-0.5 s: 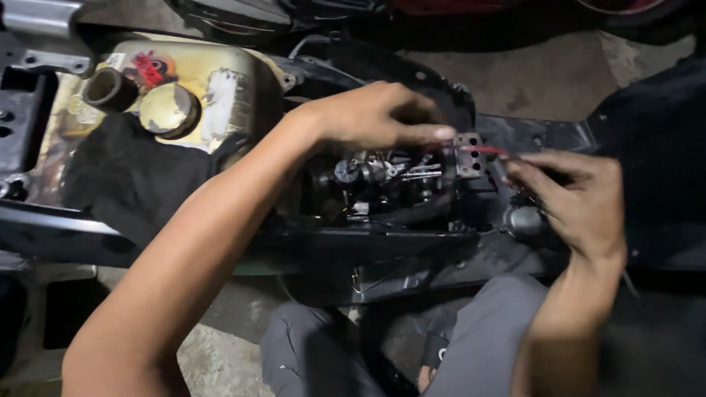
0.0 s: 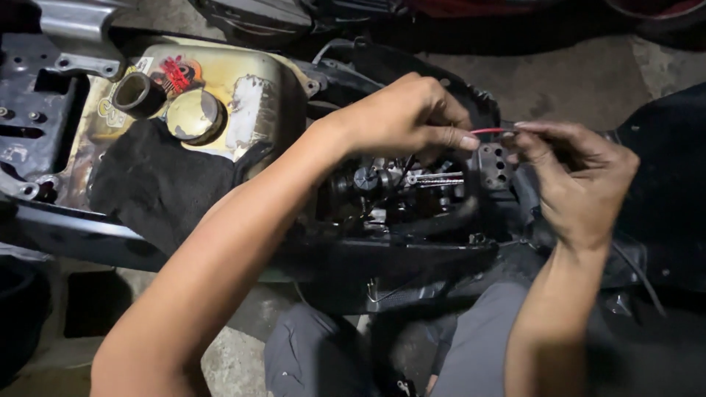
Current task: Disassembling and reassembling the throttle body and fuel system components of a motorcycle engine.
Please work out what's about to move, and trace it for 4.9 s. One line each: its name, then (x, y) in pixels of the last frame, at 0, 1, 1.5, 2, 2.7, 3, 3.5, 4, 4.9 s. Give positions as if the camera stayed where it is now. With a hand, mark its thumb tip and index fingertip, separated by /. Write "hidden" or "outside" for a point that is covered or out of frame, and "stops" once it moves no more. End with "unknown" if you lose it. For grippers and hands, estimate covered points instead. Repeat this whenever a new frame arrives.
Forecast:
thin black hose with red tip: (489, 131) (516, 129) (518, 136) (475, 134) hidden hidden hidden hidden (408, 148)
left hand: (472, 152)/(456, 152) (491, 137)/(490, 133) (493, 140)/(482, 141) (460, 130)/(468, 112) (421, 114)/(413, 94) (428, 117)/(427, 93) (410, 92)/(419, 69) unknown
right hand: (513, 141)/(522, 123) (547, 140)/(556, 128) (539, 137)/(557, 134) (468, 173)/(463, 154) (417, 194)/(422, 192) (447, 164)/(444, 153) (485, 139)/(488, 131) (513, 184)/(509, 185) (578, 173)/(572, 165)

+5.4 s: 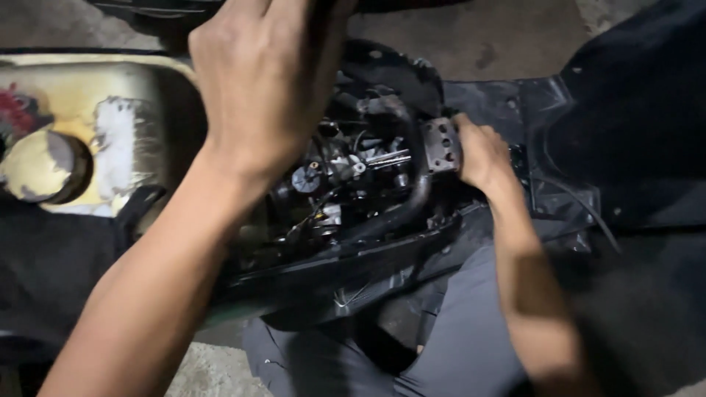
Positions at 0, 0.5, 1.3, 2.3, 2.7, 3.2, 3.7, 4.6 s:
thin black hose with red tip: (321, 154) (312, 159) (299, 176) (310, 180) (309, 178) (318, 162) (382, 99) (448, 183)
round whitish plastic cap: (306, 179) (306, 179) (306, 179) (306, 179) (306, 179) (308, 182) (267, 175) (359, 177)
left hand: (340, 2)/outside outside outside (353, 47)/outside (389, 54)/(357, 58) (386, 54)/(350, 61) (327, 100)/(283, 104) (347, 205)/(345, 127)
right hand: (460, 154)/(454, 127) (430, 189)/(421, 173) (440, 189)/(432, 178) (472, 121)/(463, 114) (320, 190)/(324, 174) (322, 190)/(321, 168) (362, 167)/(366, 166) (429, 178)/(418, 168)

